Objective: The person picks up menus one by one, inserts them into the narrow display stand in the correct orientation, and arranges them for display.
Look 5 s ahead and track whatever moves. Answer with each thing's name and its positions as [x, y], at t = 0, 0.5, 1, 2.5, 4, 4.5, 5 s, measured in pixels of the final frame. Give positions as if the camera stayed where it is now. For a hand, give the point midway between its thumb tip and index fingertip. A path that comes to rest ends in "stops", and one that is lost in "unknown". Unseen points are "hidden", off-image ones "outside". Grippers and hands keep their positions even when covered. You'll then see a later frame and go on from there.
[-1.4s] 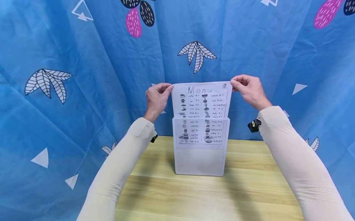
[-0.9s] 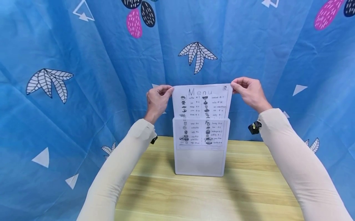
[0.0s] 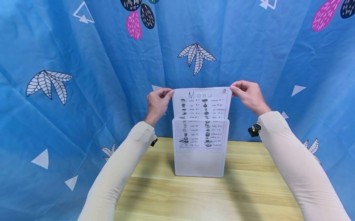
white hand-drawn menu sheet: [201, 122] [201, 123] [201, 124] [200, 128] [200, 131] [200, 133] [200, 135]
left hand: [171, 91] [172, 92] [172, 93] [172, 98] [173, 102] [173, 104] [172, 105]
right hand: [228, 88] [229, 89] [228, 91] [228, 95] [227, 100] [226, 102] [226, 103]

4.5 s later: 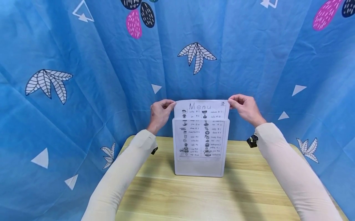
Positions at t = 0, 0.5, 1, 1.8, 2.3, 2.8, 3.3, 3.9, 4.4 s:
white hand-drawn menu sheet: [200, 133] [200, 134] [201, 135] [200, 138] [200, 139] [200, 141] [200, 142] stops
left hand: [173, 103] [172, 105] [173, 107] [173, 108] [173, 109] [173, 111] [173, 113] stops
right hand: [227, 101] [226, 103] [226, 105] [225, 107] [225, 108] [225, 111] [224, 112] [224, 114] [224, 116]

